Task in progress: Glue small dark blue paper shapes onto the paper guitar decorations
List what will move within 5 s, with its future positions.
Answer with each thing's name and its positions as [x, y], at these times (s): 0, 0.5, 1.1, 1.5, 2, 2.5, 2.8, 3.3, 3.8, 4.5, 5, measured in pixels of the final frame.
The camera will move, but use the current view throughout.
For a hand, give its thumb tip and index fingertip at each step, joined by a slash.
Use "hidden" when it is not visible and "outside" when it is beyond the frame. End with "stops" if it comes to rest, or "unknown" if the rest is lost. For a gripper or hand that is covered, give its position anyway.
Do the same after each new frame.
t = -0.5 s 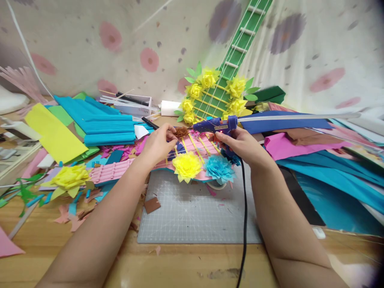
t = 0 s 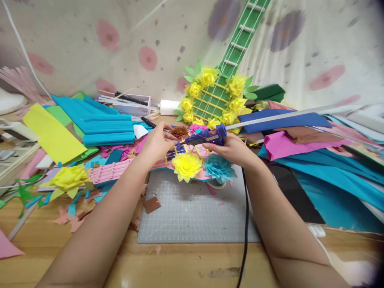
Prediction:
blue hot glue gun: [209, 138] [207, 137] [208, 137] [208, 138] [232, 123] [240, 119] [245, 118] [267, 109] [279, 106] stops
left hand: [175, 144]/[172, 132] [174, 145]/[172, 133] [173, 145]/[173, 133] [174, 144]/[172, 133] [160, 136]/[154, 127] [156, 146]/[154, 136] [158, 143]/[157, 136] [166, 140]/[166, 126] [166, 145]/[165, 134] [166, 147]/[169, 140] [168, 146]/[174, 138]
right hand: [201, 145]/[200, 142] [199, 146]/[199, 143] [200, 145]/[199, 141] [200, 146]/[200, 144] [220, 129]/[227, 137] [226, 126]/[233, 135] [231, 123]/[235, 132] [249, 114]/[253, 125] [260, 110]/[262, 122] [260, 110]/[261, 122] [257, 110]/[260, 122]

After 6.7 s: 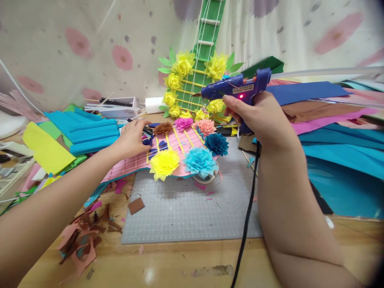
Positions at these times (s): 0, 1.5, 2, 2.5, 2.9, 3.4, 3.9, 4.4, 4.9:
blue hot glue gun: [240, 88] [208, 110] [202, 114] [200, 116] [201, 116] [200, 114] [189, 128] [186, 130] [186, 131]
left hand: [149, 144]/[150, 124] [156, 148]/[165, 139] [157, 147]/[161, 133] [159, 147]/[163, 136] [161, 145]/[156, 133] [165, 147]/[157, 132] [162, 148]/[156, 133] [162, 148]/[153, 132] [162, 149]/[153, 131]
right hand: [221, 97]/[227, 108] [194, 119]/[206, 126] [190, 123]/[203, 130] [188, 125]/[201, 131] [189, 124]/[199, 130] [186, 124]/[196, 129] [179, 138]/[184, 136] [177, 141]/[179, 135] [175, 141]/[179, 136]

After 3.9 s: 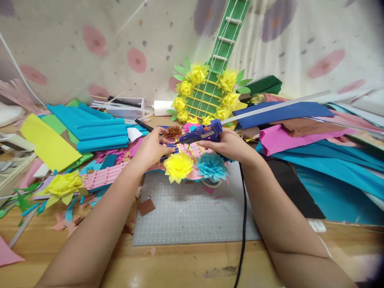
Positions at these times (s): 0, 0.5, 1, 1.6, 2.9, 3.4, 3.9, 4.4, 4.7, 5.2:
blue hot glue gun: [205, 134] [202, 136] [201, 136] [214, 119] [206, 121] [257, 100] [241, 105] [239, 107] [235, 109] [241, 106]
small dark blue paper shape: hidden hidden hidden hidden [187, 145] [142, 122] [151, 140] [149, 139] [148, 139] [153, 137]
left hand: [174, 151]/[168, 136] [175, 151]/[166, 135] [174, 152]/[166, 134] [178, 151]/[169, 131] [190, 147]/[179, 137] [143, 124]/[133, 116] [155, 146]/[152, 136] [150, 143]/[147, 135] [149, 142]/[147, 135] [152, 135]/[149, 134]
right hand: [197, 143]/[198, 141] [194, 145]/[193, 140] [192, 146]/[193, 140] [199, 128]/[203, 132] [189, 144]/[197, 128] [225, 120]/[241, 114] [216, 126]/[230, 119] [217, 127]/[228, 120] [215, 129]/[223, 122] [221, 127]/[228, 121]

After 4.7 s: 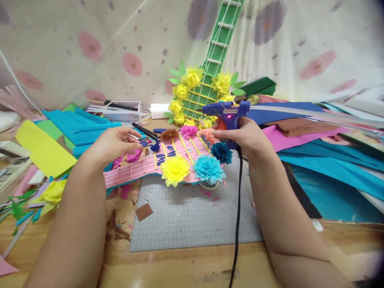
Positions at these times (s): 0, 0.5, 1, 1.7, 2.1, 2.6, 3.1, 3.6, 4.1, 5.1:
blue hot glue gun: [229, 112] [235, 109] [240, 106] [243, 111] [246, 131] [232, 124] [220, 110] [231, 135] [228, 137] [231, 133]
pink paper guitar with flowers: [150, 163] [150, 163] [149, 163] [153, 174] [165, 189] [204, 194] [197, 178] stops
small dark blue paper shape: [144, 143] [149, 141] [137, 152] [133, 168] [141, 187] [192, 202] [176, 181] [165, 167] [171, 169] [172, 168]
left hand: [145, 146]/[143, 139] [148, 139]/[145, 138] [141, 155]/[136, 153] [140, 175]/[135, 169] [149, 196]/[141, 187] [194, 207]/[191, 205] [161, 174]/[156, 173] [162, 171]/[157, 163] [169, 170]/[162, 165] [177, 170]/[168, 164]
right hand: [210, 132]/[219, 125] [216, 129]/[223, 123] [219, 127]/[226, 119] [222, 126]/[229, 120] [226, 142]/[233, 134] [217, 137]/[221, 131] [206, 120]/[212, 117] [212, 147]/[218, 143] [210, 147]/[216, 143] [213, 145]/[218, 142]

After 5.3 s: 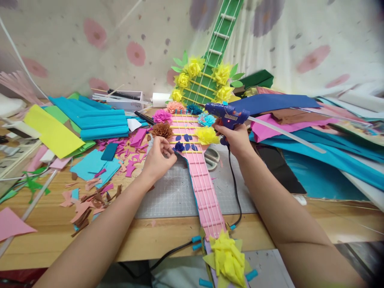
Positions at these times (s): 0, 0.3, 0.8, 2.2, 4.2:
blue hot glue gun: [229, 114] [231, 113] [232, 112] [228, 115] [213, 100]
pink paper guitar with flowers: [196, 160] [196, 160] [196, 160] [198, 160] [177, 147]
small dark blue paper shape: [173, 149] [173, 149] hidden hidden [116, 108]
left hand: [174, 156]/[168, 146] [172, 155]/[167, 145] [175, 154]/[165, 145] [179, 150]/[165, 143] [123, 103]/[126, 105]
right hand: [213, 126]/[217, 123] [215, 124]/[220, 122] [215, 123]/[220, 121] [211, 125]/[216, 123] [200, 110]/[204, 107]

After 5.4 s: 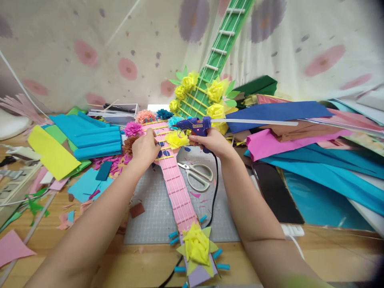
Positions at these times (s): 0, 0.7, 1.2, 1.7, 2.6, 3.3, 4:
blue hot glue gun: [196, 127] [187, 131] [173, 143] [170, 147] [170, 148] [170, 147] [187, 132]
small dark blue paper shape: hidden [153, 142] [145, 152] hidden hidden hidden hidden
left hand: [156, 146]/[155, 137] [152, 143]/[140, 134] [145, 155]/[129, 149] [145, 157]/[126, 152] [146, 158]/[128, 153] [146, 158]/[129, 154] [148, 164]/[132, 161]
right hand: [188, 137]/[193, 138] [180, 141]/[183, 140] [169, 154]/[169, 147] [164, 156]/[163, 150] [164, 159]/[167, 154] [164, 159]/[167, 156] [176, 142]/[182, 144]

